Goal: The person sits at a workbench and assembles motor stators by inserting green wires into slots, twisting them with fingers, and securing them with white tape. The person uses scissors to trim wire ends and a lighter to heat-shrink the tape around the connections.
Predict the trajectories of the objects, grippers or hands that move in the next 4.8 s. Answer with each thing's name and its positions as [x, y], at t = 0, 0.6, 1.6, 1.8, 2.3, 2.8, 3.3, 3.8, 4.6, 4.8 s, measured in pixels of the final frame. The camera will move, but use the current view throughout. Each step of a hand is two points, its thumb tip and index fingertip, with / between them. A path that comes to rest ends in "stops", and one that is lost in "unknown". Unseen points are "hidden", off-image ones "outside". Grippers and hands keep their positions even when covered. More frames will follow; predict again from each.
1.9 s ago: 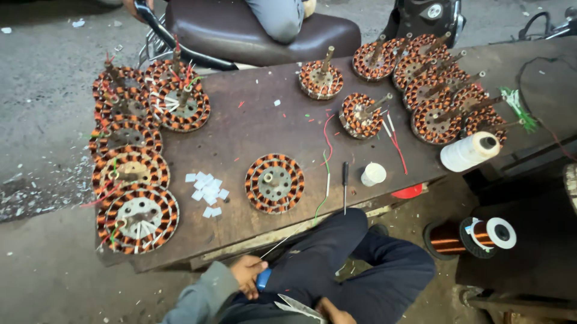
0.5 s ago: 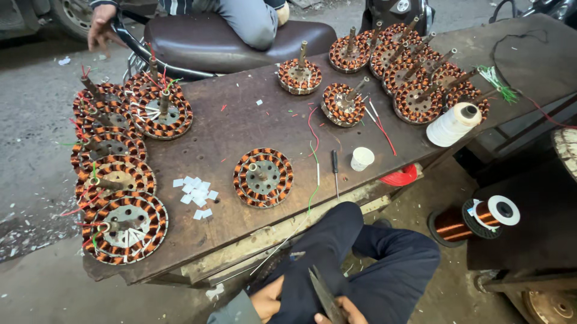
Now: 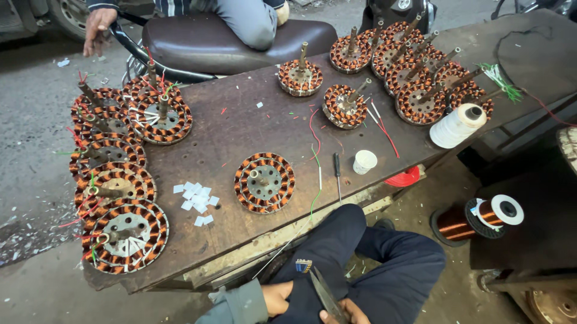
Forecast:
large metal scissors: [330, 301] [330, 302] [327, 303] [329, 299] [323, 303] [310, 304] [292, 320] [311, 311] stops
teal lighter with blue button: hidden hidden [288, 297] [289, 292] [277, 290] [261, 289] [243, 288] [306, 265] [302, 232] [301, 229]
left hand: [302, 313]/[320, 285] [302, 314]/[309, 303] [294, 296]/[294, 285] [290, 292]/[290, 283] [279, 297]/[274, 284] [280, 298]/[277, 294] [231, 304]/[224, 296] [297, 284]/[296, 276] [260, 206]/[247, 191] [270, 192]/[267, 176]
right hand: [319, 306]/[330, 305] [321, 311]/[332, 313] [321, 313]/[333, 296] [324, 311]/[334, 295] [317, 315]/[327, 298] [296, 302]/[314, 293] outside/[297, 304] [312, 249]/[301, 247] [313, 208]/[298, 234] [305, 209]/[298, 237]

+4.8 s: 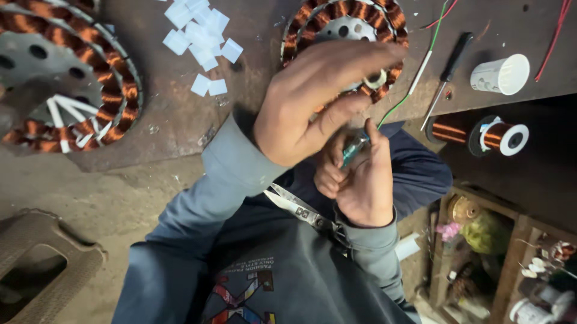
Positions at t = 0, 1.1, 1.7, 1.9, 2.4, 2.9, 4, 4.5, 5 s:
teal lighter with blue button: [352, 150] [359, 146] [367, 143] [357, 142] [360, 140] hidden [351, 146] [350, 146] [329, 151]
copper-wound stator with shaft: [344, 43] [355, 27] [350, 28] [350, 25] [347, 21] [347, 25] [333, 24] [333, 38] hidden
left hand: [372, 103]/[391, 54] [370, 100]/[402, 72] [366, 99]/[399, 73] [372, 97]/[402, 66] [365, 98]/[394, 69] [360, 104]/[399, 74] [350, 98]/[372, 82] [340, 32]/[327, 1] unknown
right hand: [377, 121]/[343, 161] [380, 120]/[350, 156] [388, 119]/[357, 156] [379, 114]/[348, 153] [385, 111]/[352, 150] [370, 113]/[346, 150] [372, 115]/[345, 152] [370, 119]/[342, 158] [341, 125]/[324, 166]

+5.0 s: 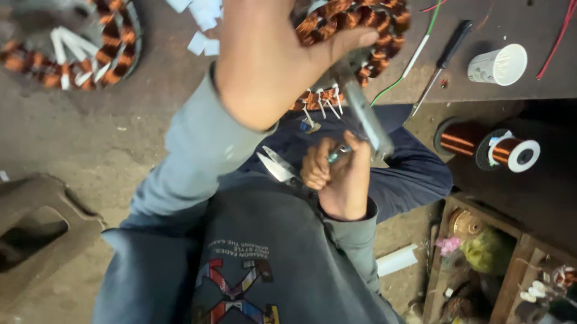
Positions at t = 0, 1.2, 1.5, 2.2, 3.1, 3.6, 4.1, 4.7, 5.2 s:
teal lighter with blue button: [336, 155] [299, 188] hidden hidden [284, 189] hidden hidden hidden hidden
copper-wound stator with shaft: hidden [211, 239] [220, 245] [231, 240] [264, 238] [258, 235] [258, 237] [241, 222] [246, 215]
right hand: [350, 130]/[329, 169] [298, 170]/[286, 197] [298, 173]/[285, 200] [314, 192]/[285, 202] [302, 165]/[290, 198] [314, 166]/[277, 184] [305, 166]/[284, 198] [294, 168]/[281, 197] [294, 167]/[280, 193]

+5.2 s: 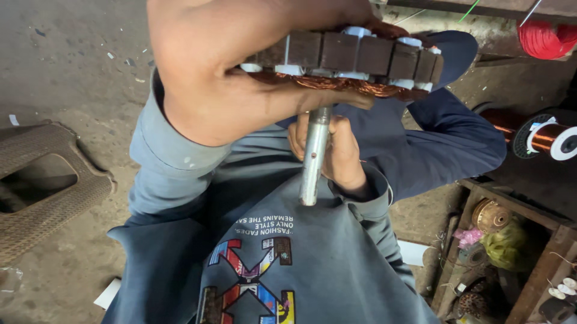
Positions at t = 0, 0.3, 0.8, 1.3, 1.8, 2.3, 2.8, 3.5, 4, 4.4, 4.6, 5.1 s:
large metal scissors: hidden hidden [337, 159] [337, 159] [337, 159] [343, 204] [382, 193] [383, 201] [366, 190] [360, 185] stops
teal lighter with blue button: hidden [341, 135] [404, 150] [555, 298] [330, 142] [319, 148] [310, 153] hidden hidden hidden hidden hidden
copper-wound stator with shaft: [341, 59] [332, 21] outside outside outside stops
left hand: [319, 86]/[334, 16] [313, 56]/outside outside outside [313, 132]/[316, 121] [307, 134]/[313, 123] [307, 152]/[327, 138] [305, 168]/[326, 148] [338, 149]/[363, 140] [306, 146]/[328, 144] [297, 47]/outside [298, 92]/[306, 72]
right hand: [329, 114]/[312, 144] [380, 109]/[326, 141] [459, 141]/[407, 135] outside/[561, 196] [363, 143]/[360, 139] [327, 195]/[358, 177] [362, 200]/[403, 194] [382, 200]/[401, 198] [362, 195]/[386, 184] [345, 195]/[373, 179] [373, 188]/[382, 183] [369, 187]/[377, 184]

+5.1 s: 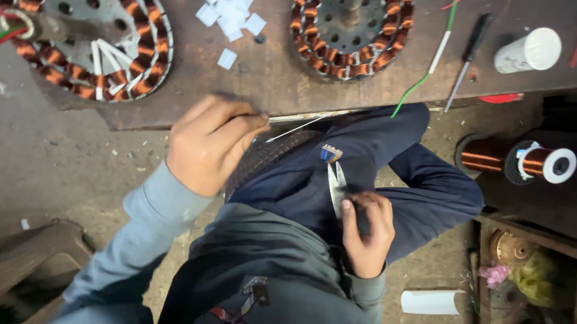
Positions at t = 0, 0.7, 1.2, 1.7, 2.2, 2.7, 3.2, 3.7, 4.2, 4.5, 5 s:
large metal scissors: [341, 198] [360, 204] [357, 191] stops
green wire with white sleeve: [439, 52] [439, 52] [439, 52] [440, 15] [490, 58] [382, 102] [378, 103] [375, 75] [418, 120] [427, 109] [434, 107]
left hand: [259, 131]/[261, 116] [269, 93]/[263, 86] [276, 93]/[274, 75] [283, 90]/[282, 72] [369, 63]/[376, 40] [357, 60]/[358, 44] [366, 64]/[369, 47] [363, 59]/[359, 47] [346, 55]/[347, 51] [346, 68]/[343, 63] [358, 78]/[362, 60]
right hand: [347, 202]/[353, 199] [354, 207]/[359, 202] [420, 92]/[432, 94] [444, 21]/[458, 15] [501, 41]/[512, 34] [378, 84]/[389, 88] [368, 84]/[381, 73] [365, 71]/[379, 63] [353, 76]/[365, 66] [355, 75]/[366, 69] [355, 80]/[368, 69]

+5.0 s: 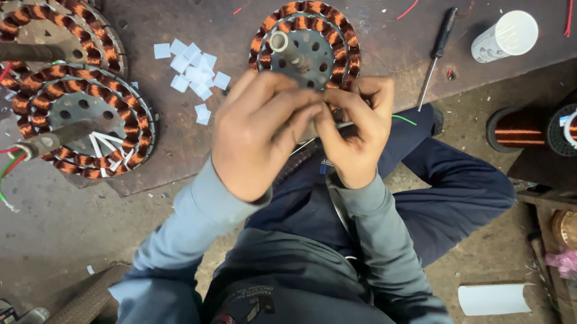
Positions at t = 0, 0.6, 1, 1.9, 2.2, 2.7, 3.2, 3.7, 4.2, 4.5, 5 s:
large metal scissors: [343, 214] [343, 214] [343, 214] [343, 214] [343, 214] [343, 214] [343, 214] [343, 214] [343, 214] [343, 214] [343, 245]
green wire with white sleeve: [398, 118] [398, 115] [396, 120] [399, 118] [399, 116] [399, 118] [399, 120] [393, 120] [399, 121] [381, 123] [357, 125]
left hand: [309, 111]/[306, 96] [302, 118]/[299, 103] [308, 109]/[308, 95] [321, 114]/[317, 99] [313, 111]/[313, 96] [312, 109]/[312, 90] [313, 114]/[310, 99] [304, 124]/[306, 108] [300, 122]/[304, 100] [294, 124]/[295, 111] [294, 123]/[293, 110]
right hand: [317, 105]/[326, 93] [318, 100]/[323, 90] [317, 103]/[324, 94] [326, 104]/[330, 96] [325, 103]/[328, 97] [326, 106]/[327, 102] [326, 108]/[327, 104] [322, 109]/[323, 105] [319, 111]/[321, 105] [313, 132]/[319, 116] [349, 263]/[357, 252]

